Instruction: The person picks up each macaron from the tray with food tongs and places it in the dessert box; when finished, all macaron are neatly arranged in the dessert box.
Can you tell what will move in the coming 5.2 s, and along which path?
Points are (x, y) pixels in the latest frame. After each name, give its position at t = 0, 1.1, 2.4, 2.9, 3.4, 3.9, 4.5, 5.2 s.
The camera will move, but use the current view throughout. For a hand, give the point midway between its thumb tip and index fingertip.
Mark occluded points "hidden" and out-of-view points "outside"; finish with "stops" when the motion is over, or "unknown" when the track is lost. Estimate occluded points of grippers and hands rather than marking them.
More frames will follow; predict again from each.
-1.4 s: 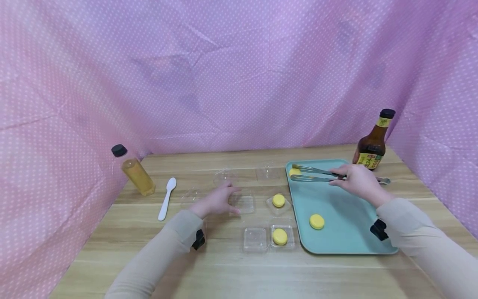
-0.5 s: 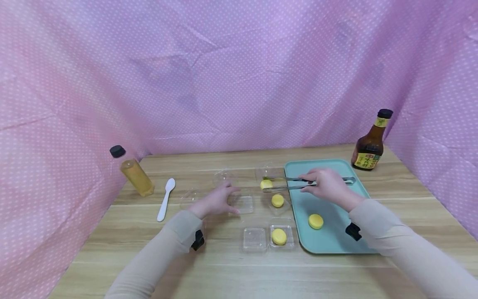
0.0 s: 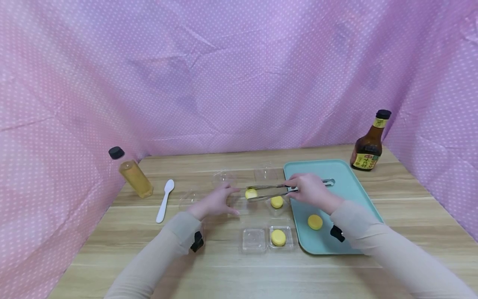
metal food tongs: (288, 189) (276, 192) (285, 188) (290, 188) (298, 187) (312, 191) (327, 197) (357, 209)
yellow macaron: (251, 194) (241, 200) stops
left hand: (238, 204) (238, 204) (238, 203) (239, 202) (241, 199) (246, 214) (252, 237) (250, 238)
right hand: (284, 191) (270, 196) (279, 191) (284, 190) (292, 189) (306, 193) (321, 199) (351, 211)

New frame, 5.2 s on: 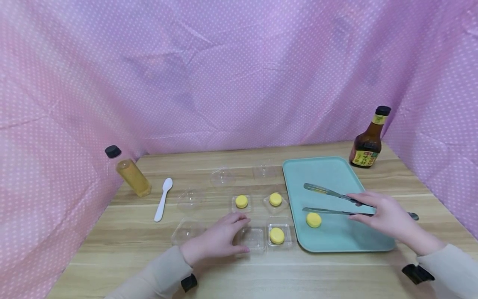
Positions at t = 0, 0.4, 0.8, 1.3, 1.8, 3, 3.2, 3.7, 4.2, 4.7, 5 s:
metal food tongs: (356, 207) (365, 212) (366, 218) (365, 221) (365, 224) (360, 220) (361, 219) (357, 218) (359, 213) (357, 209) (354, 207)
yellow macaron: (314, 219) (314, 219) (314, 219) (314, 219) (314, 219) (313, 219) (313, 219) (312, 219) (311, 215) (309, 211) (305, 210)
right hand: (350, 209) (358, 215) (359, 221) (356, 224) (357, 226) (356, 223) (355, 224) (353, 222) (353, 217) (352, 212) (348, 211)

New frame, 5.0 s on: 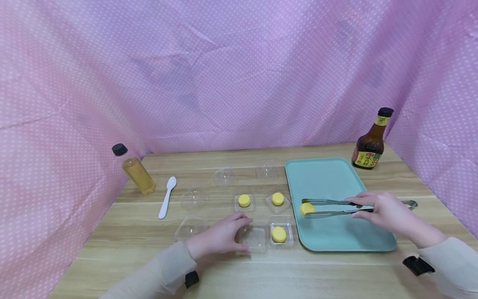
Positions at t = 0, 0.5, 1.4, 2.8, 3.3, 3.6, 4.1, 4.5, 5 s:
metal food tongs: (356, 207) (341, 206) (307, 215) (295, 221) (298, 218) (305, 215) (334, 200) (358, 194) (383, 195)
yellow macaron: (307, 209) (292, 209) (266, 225) (255, 236) stops
right hand: (350, 210) (334, 210) (301, 219) (289, 225) (292, 222) (301, 217) (326, 196) (354, 190) (382, 187)

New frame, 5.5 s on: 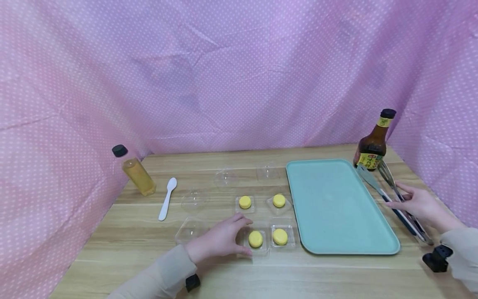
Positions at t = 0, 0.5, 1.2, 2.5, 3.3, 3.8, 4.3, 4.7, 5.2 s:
clear plastic dome lid: (191, 231) (191, 231) (191, 231) (191, 231) (191, 231) (191, 231) (193, 230) (193, 226) (209, 211)
left hand: (251, 241) (251, 241) (251, 241) (228, 224) (195, 229) (191, 235) (192, 236) (189, 232) (215, 214)
right hand: (396, 193) (396, 198) (400, 198) (348, 187) (317, 197) (312, 198) (310, 202) (304, 205) (295, 202)

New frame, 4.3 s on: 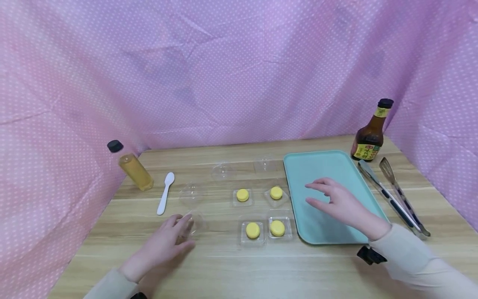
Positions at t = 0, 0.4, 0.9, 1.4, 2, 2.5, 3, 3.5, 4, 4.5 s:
clear plastic dome lid: (190, 224) (190, 221) (206, 206) (237, 200) (258, 202) (266, 204) (274, 204) (274, 208) (275, 215) (278, 226)
left hand: (190, 231) (187, 226) (212, 208) (240, 201) (260, 203) (264, 203) (267, 210) (267, 213) (268, 218) (272, 227)
right hand: (306, 194) (300, 197) (292, 194) (278, 199) (276, 208) (280, 207) (282, 196) (283, 198) (284, 214) (286, 227)

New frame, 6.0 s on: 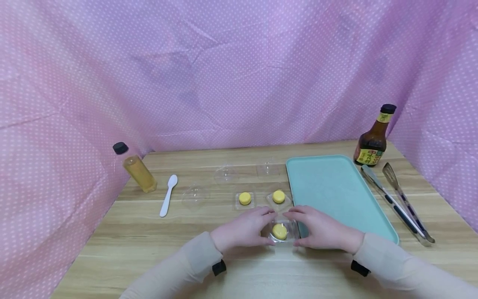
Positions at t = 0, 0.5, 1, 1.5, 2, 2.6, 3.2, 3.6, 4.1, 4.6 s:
left hand: (275, 231) (276, 230) (276, 230) (276, 232) (275, 231) (265, 213) (231, 201) (205, 192) (193, 192) (195, 196)
right hand: (288, 231) (288, 230) (288, 230) (288, 231) (288, 230) (288, 230) (289, 226) (288, 222) (287, 219) (287, 218)

